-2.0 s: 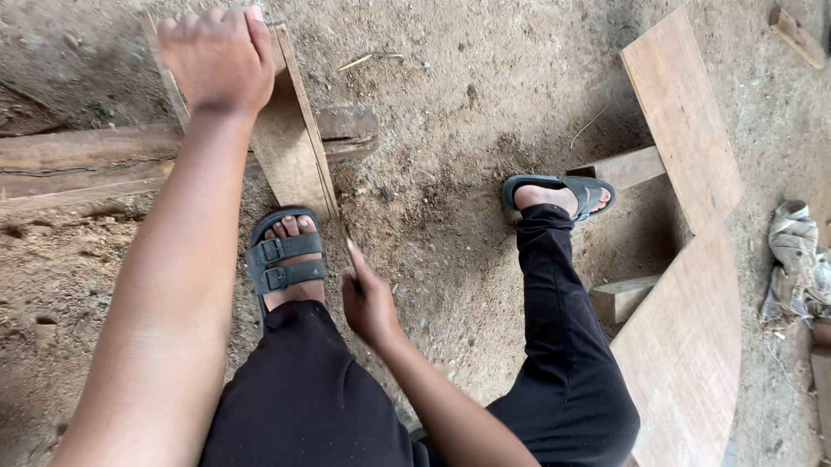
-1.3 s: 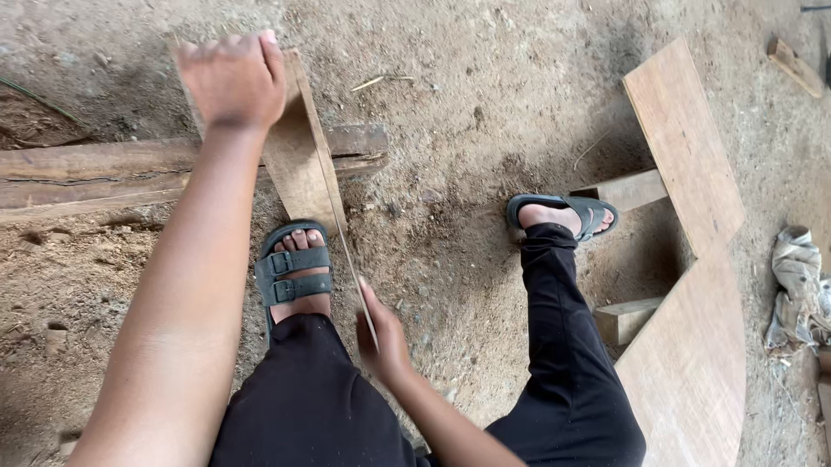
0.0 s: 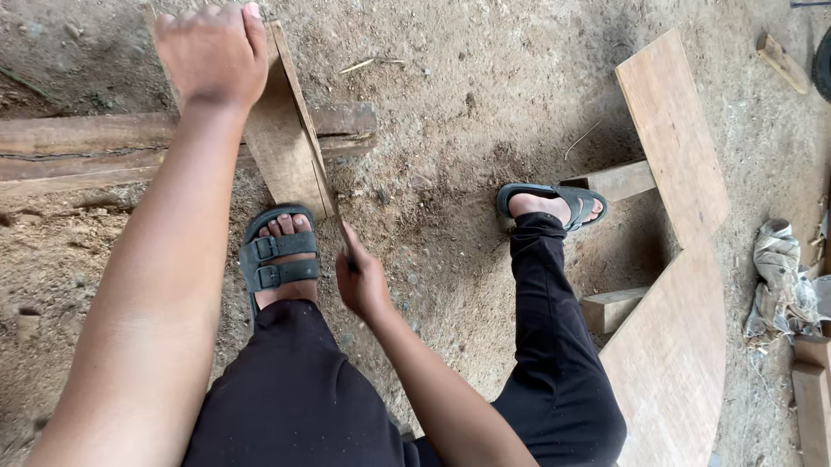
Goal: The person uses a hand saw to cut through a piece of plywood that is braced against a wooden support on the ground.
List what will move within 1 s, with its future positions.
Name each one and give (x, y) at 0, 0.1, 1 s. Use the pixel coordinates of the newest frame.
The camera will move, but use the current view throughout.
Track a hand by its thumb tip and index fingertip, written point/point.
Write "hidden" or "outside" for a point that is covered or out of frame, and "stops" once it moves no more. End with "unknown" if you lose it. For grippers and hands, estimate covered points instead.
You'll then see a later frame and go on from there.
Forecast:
hand saw: (327, 197) (327, 199) (337, 221)

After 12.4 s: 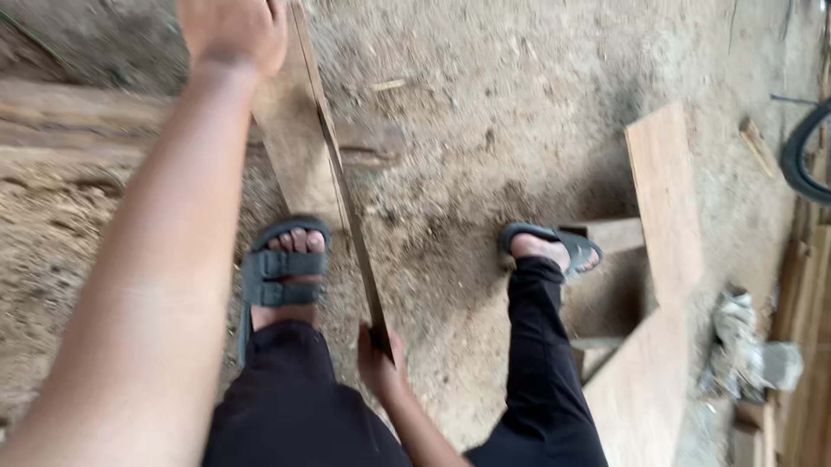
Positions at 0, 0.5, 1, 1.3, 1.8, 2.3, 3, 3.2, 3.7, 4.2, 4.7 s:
hand saw: (356, 240) (335, 200) (348, 227) (346, 237) (354, 255) (352, 262) (496, 257) (490, 247) (445, 233) (430, 219) (429, 179)
small plywood piece: hidden hidden hidden (278, 111) (290, 134) (291, 163) (378, 115) (328, 144) (315, 88) (323, 110) (340, 135)
right hand: (362, 319)/(366, 293) (357, 273)/(353, 259) (360, 316)/(362, 312) (357, 325)/(367, 291) (364, 356)/(376, 315) (363, 360)/(369, 324) (437, 327)/(430, 347) (434, 323)/(429, 344) (409, 315)/(405, 330) (398, 311)/(395, 327) (404, 281)/(400, 298)

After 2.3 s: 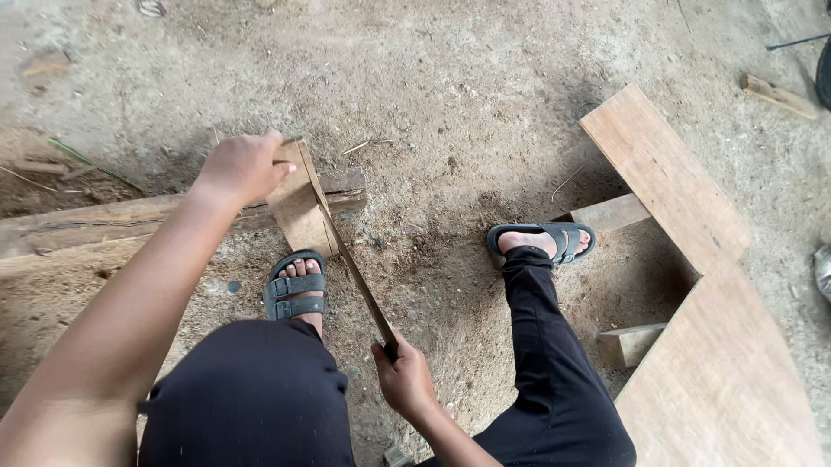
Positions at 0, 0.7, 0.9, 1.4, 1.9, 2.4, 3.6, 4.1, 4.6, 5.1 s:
hand saw: (353, 266) (470, 238) (464, 231) (428, 231) (415, 225) (395, 185) (350, 163) (344, 173) (407, 167) (331, 195)
small plywood piece: (296, 198) (316, 127) (316, 177) (311, 151) (319, 164) (330, 175) (320, 181) (320, 180) (318, 182) (301, 200)
left hand: (295, 169)/(277, 162) (301, 158)/(295, 160) (321, 223)/(323, 221) (320, 237)/(321, 230) (314, 259)/(312, 225) (347, 117)/(336, 97) (322, 107)/(310, 120) (318, 106)/(305, 119) (315, 107)/(306, 118) (290, 113)/(286, 126)
right hand: (375, 348)/(378, 320) (436, 311)/(434, 331) (434, 309)/(434, 330) (413, 308)/(414, 324) (405, 309)/(406, 326) (393, 268)/(394, 285) (347, 234)/(346, 249) (344, 244)/(344, 252) (381, 258)/(379, 274) (384, 266)/(382, 237)

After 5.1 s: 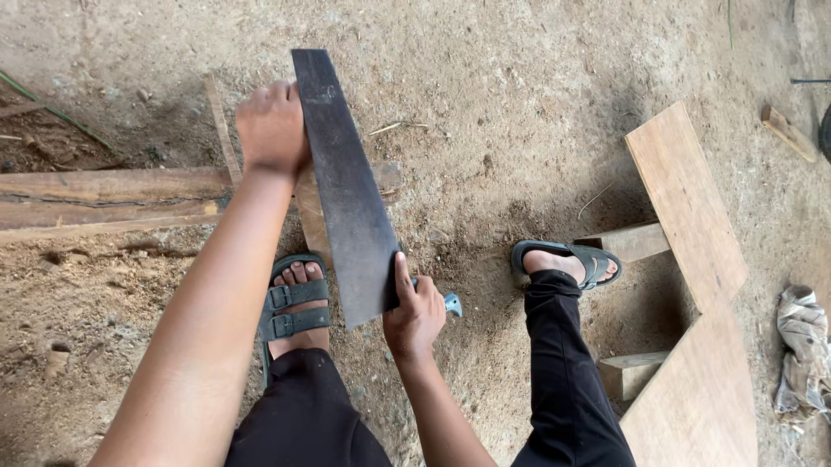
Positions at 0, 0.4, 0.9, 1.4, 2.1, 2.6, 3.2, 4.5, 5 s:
hand saw: (348, 201) (408, 181) (357, 179) (343, 180) (286, 181) (301, 174) (308, 171) (308, 157) (308, 164)
small plywood piece: (312, 201) (331, 181) (331, 183) (321, 183) (337, 176) (324, 166) stops
left hand: (305, 96)/(298, 111) (318, 93)/(310, 111) (323, 93)/(309, 111) (315, 92)/(301, 112) (304, 89)/(298, 103) (284, 92)/(268, 96) (289, 81)/(272, 113) (286, 83)/(272, 110) (284, 83)/(271, 106)
right hand: (403, 286)/(404, 256) (387, 281)/(389, 305) (370, 277)/(379, 248) (359, 273)/(372, 241) (345, 287)/(355, 244) (344, 287)/(354, 241) (343, 284)/(356, 236) (328, 261)/(350, 216) (336, 271)/(350, 230)

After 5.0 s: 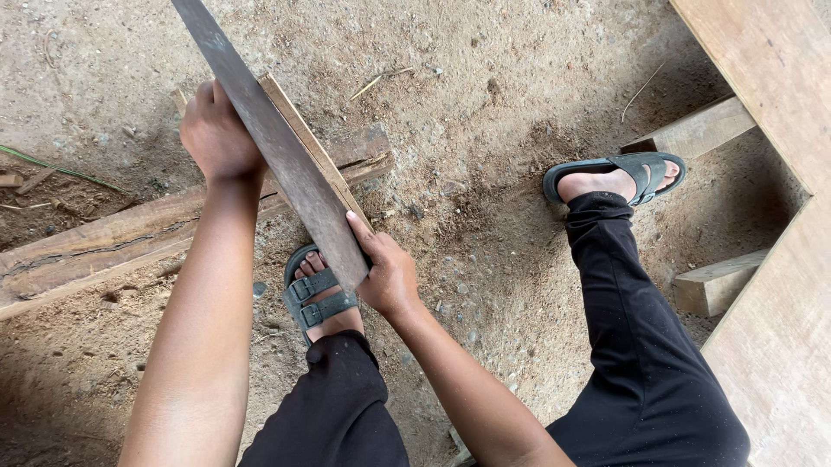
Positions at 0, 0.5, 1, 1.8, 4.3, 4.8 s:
hand saw: (288, 158) (284, 159) (326, 189) (325, 164) (338, 209) (341, 212)
small plywood piece: (316, 153) (310, 155) (301, 170) (311, 165) (304, 158) hidden
left hand: (242, 79)/(239, 108) (235, 82)/(235, 110) (232, 87)/(240, 104) (251, 89)/(254, 99) (229, 56)/(238, 65) unknown
right hand: (351, 257)/(350, 214) (350, 258)/(346, 209) (379, 279)/(373, 236) (356, 245)/(356, 207) (372, 280)/(367, 244) (373, 288)/(374, 250)

